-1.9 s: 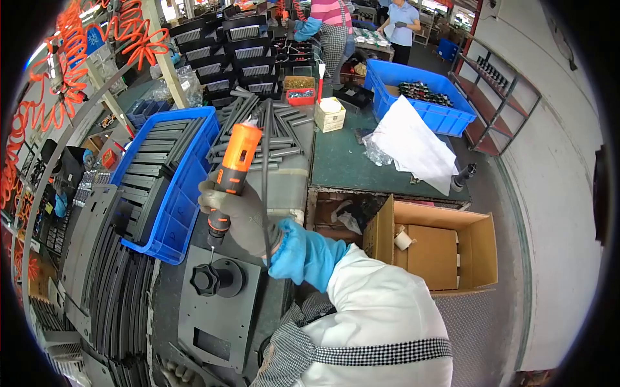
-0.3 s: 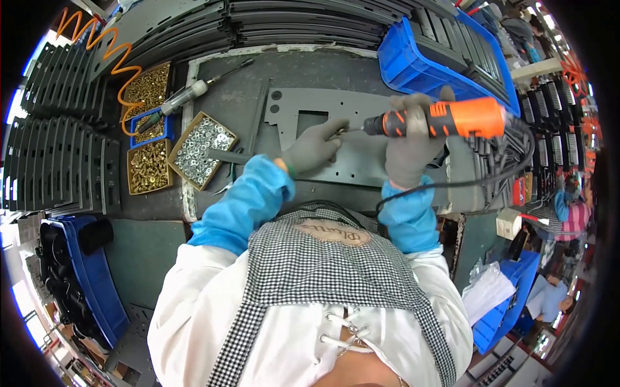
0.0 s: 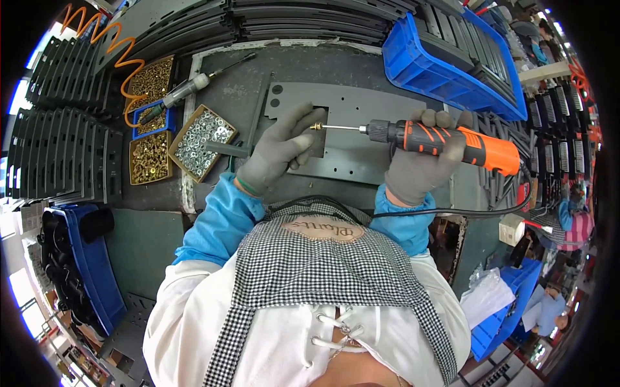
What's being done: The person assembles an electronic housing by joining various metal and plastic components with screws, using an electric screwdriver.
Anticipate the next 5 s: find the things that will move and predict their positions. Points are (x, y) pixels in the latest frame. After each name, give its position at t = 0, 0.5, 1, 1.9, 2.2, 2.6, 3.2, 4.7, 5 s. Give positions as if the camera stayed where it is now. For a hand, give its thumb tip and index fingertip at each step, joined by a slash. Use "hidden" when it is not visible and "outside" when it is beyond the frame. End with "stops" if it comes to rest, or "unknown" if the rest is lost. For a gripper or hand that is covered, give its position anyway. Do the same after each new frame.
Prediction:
orange electric screwdriver: (441, 142) (482, 169) (495, 184) (429, 99) (419, 91) (366, 53) (377, 54) (442, 152) (415, 152)
grey metal bar with post: (251, 137) (253, 135) (267, 131) (356, 150) (356, 149) (356, 148) (357, 145) (348, 143) (346, 150)
brass screw: (317, 127) (363, 119) (379, 112) (360, 105) stops
brass screw: hidden hidden hidden hidden hidden hidden hidden (345, 153) (342, 166)
left hand: (306, 139)/(309, 112) (232, 149)/(220, 147) (258, 127)/(253, 128) (367, 196)/(359, 182) (367, 198)/(361, 183) (367, 200)/(359, 184) (366, 204)/(362, 181) (340, 151)/(349, 156) (329, 172)/(335, 158)
right hand: (460, 141)/(462, 113) (515, 195)/(514, 152) (520, 206)/(527, 165) (401, 85)/(441, 75) (388, 81)/(398, 80) (335, 71)/(360, 42) (346, 65)/(366, 48) (417, 146)/(447, 118) (386, 151)/(416, 121)

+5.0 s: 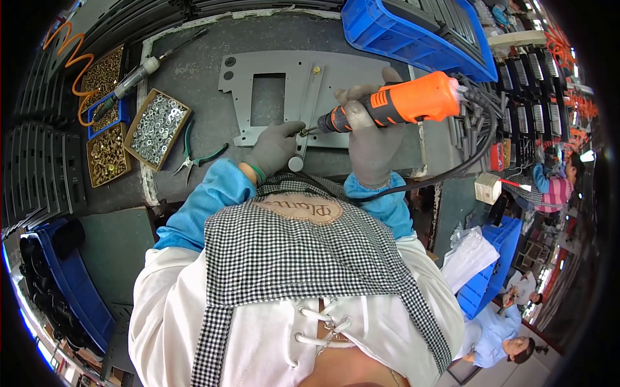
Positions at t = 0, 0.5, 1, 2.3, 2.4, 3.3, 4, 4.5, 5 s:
orange electric screwdriver: (383, 106) (373, 113) (379, 110) (490, 176) (485, 178) (369, 30) (353, 11) (465, 102) (527, 222)
grey metal housing panel with black knob: (304, 99) (304, 99) (305, 100) (310, 100) (308, 99) (306, 94) (306, 94) (311, 99) (376, 97)
grey metal bar with post: (307, 116) (306, 119) (317, 112) (317, 112) (317, 112) (317, 112) (317, 112) (317, 112) (371, 63)
brass screw: (304, 133) (304, 140) (316, 136) (316, 139) (316, 139) (316, 139) (316, 139) (316, 139) hidden
left hand: (291, 141)/(297, 126) (291, 156)/(289, 151) (309, 148)/(310, 147) (282, 147)/(278, 120) (280, 148)/(276, 123) (302, 162)/(315, 130) (302, 160)/(313, 128) (294, 149)/(304, 111) (316, 106)/(330, 84)
right hand: (351, 107)/(381, 75) (325, 126)/(360, 78) (339, 121)/(370, 75) (503, 224)/(532, 159) (499, 214)/(523, 158) (336, 30)/(347, 29) (316, 16)/(339, 7) (472, 97)/(476, 71) (528, 244)/(536, 225)

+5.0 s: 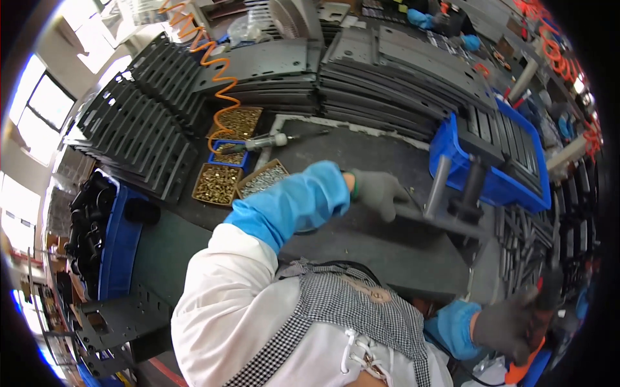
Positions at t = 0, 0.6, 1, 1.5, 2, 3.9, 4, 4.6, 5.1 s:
orange electric screwdriver: (536, 324) (511, 287) (480, 246) (425, 248) (410, 250) (370, 249) (362, 247) (353, 249) (391, 250)
grey metal housing panel with black knob: (431, 221) (413, 214) (392, 179) (379, 188) stops
grey metal bar with post: (435, 193) (403, 189) (383, 131) (373, 135) (363, 139) stops
brass screw: hidden hidden hidden hidden hidden hidden hidden (297, 173) (370, 150)
left hand: (389, 219)/(403, 205) (362, 219)/(388, 197) (365, 175)/(370, 174) (356, 175)/(358, 166) (228, 169)/(220, 162) (265, 137)/(275, 130) (292, 142)/(301, 142) (290, 162)/(301, 165) (330, 95)/(338, 104)
right hand: (535, 345)/(542, 324) (491, 309)/(531, 284) (455, 257)/(500, 230) (435, 247)/(443, 222) (424, 246)/(411, 229) (369, 267)/(363, 230) (365, 265)/(359, 229) (365, 258)/(346, 238) (404, 263)/(382, 244)

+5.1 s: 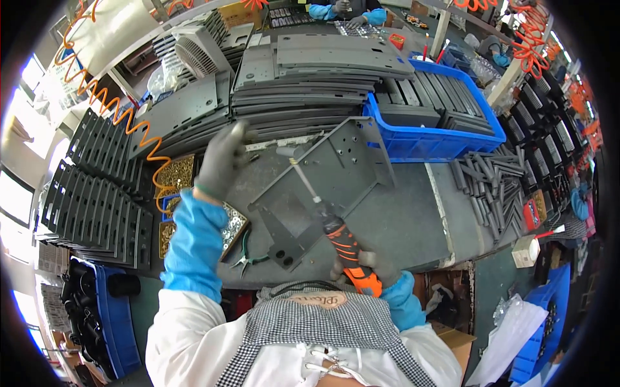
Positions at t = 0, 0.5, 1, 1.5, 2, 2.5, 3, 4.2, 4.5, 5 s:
orange electric screwdriver: (346, 247) (390, 235) (406, 232) (415, 219) (417, 235) (410, 225) (359, 216) (313, 129) (293, 132) (362, 153)
grey metal housing panel with black knob: (318, 186) (318, 186) (318, 186) (318, 186) (318, 186) (318, 186) (318, 186) (309, 194) (316, 192) (346, 197)
grey metal bar with post: (289, 152) (289, 152) hidden hidden hidden hidden hidden (282, 150) (285, 151) (329, 160)
small rectangular grey metal plate: hidden (411, 112) (419, 114) (421, 125) (437, 113) (278, 94) (234, 171) (259, 153) (256, 156) (316, 180)
brass screw: (293, 162) (382, 141) (421, 151) (431, 144) (442, 161) (432, 133) (342, 99) (244, 104) (228, 106) hidden
left hand: (239, 124)/(252, 129) (315, 96)/(316, 98) (396, 114)/(393, 111) (390, 125)/(388, 122) (416, 109)/(411, 101) (231, 83)/(242, 84) (216, 157)/(222, 148) (242, 137)/(241, 136) (237, 142)/(228, 136) (305, 148)/(305, 140)
right hand: (361, 255)/(337, 244) (405, 246)/(381, 228) (421, 247)/(398, 234) (428, 231)/(405, 221) (428, 245)/(408, 232) (426, 242)/(398, 232) (379, 224)/(349, 219) (315, 128)/(303, 127) (293, 122)/(284, 126) (377, 150)/(345, 144)

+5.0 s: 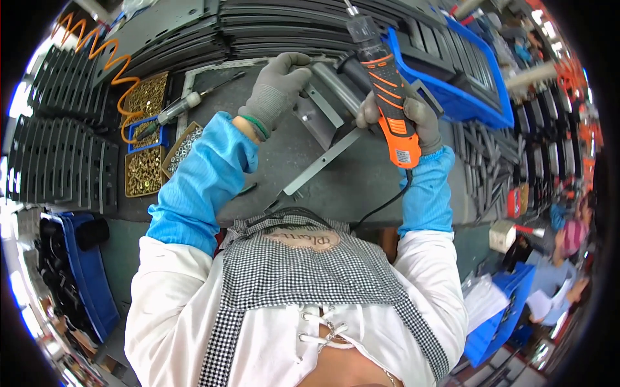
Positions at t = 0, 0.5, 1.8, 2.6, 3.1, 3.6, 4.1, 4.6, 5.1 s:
orange electric screwdriver: (389, 95) (443, 161) (395, 223) (422, 230) (399, 220) (394, 217) (424, 223) (398, 233) (392, 234)
grey metal housing panel with black knob: (351, 137) (333, 139) (325, 138) (346, 143) stops
grey metal bar with post: (341, 92) (370, 119) (337, 91) (349, 102) stops
small rectangular grey metal plate: (318, 111) (315, 112) (307, 104) (306, 103) (318, 128) (311, 116) (306, 104) (279, 82) (280, 80)
brass screw: hidden hidden hidden hidden (318, 100) (325, 94) (431, 121) (390, 161) (385, 164)
left hand: (309, 72)/(309, 62) (320, 88)/(309, 70) (314, 89)/(307, 73) (272, 83)/(283, 76) (315, 87)/(322, 84) (320, 81)/(325, 76) (292, 86)/(285, 64) (315, 170)/(318, 152) (315, 160)/(316, 147)
right hand: (412, 97)/(368, 77) (460, 168)/(431, 143) (399, 238)/(382, 202) (432, 250)/(411, 211) (412, 242)/(386, 195) (407, 228)/(381, 201) (432, 236)/(407, 218) (407, 243)/(390, 214) (398, 244)/(386, 216)

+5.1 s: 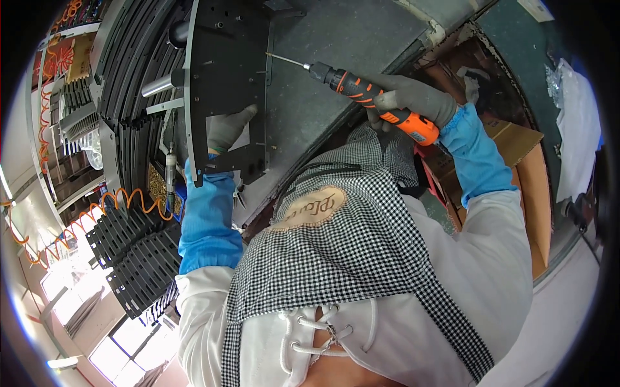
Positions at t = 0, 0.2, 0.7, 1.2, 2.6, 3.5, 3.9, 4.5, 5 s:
orange electric screwdriver: (373, 97) (370, 97) (369, 91) (366, 112) (350, 104) (349, 97) (347, 99) (340, 102) (333, 106)
grey metal housing panel with black knob: (229, 85) (229, 85) (229, 85) (232, 80) (230, 84) (232, 83) (231, 86) (217, 90) (214, 95)
grey metal bar with post: (165, 84) (165, 84) (165, 84) (169, 78) (168, 80) (169, 81) (168, 80) (139, 95) (134, 112)
brass screw: (268, 53) (268, 56) (271, 48) (276, 88) (262, 94) (260, 95) (259, 96) hidden hidden
left hand: (254, 107)/(249, 96) (246, 111)/(241, 100) (178, 111)/(176, 100) (170, 91)/(180, 82) (171, 99)/(177, 95) (173, 98)/(184, 92) (177, 96)/(185, 90) (180, 92)/(203, 104) (183, 95)/(205, 96)
right hand: (381, 104)/(355, 82) (377, 103)/(352, 82) (376, 99)/(350, 80) (372, 120)/(349, 102) (352, 116)/(331, 98) (351, 109)/(328, 90) (350, 109)/(328, 91) (356, 124)/(316, 87) (345, 129)/(307, 87)

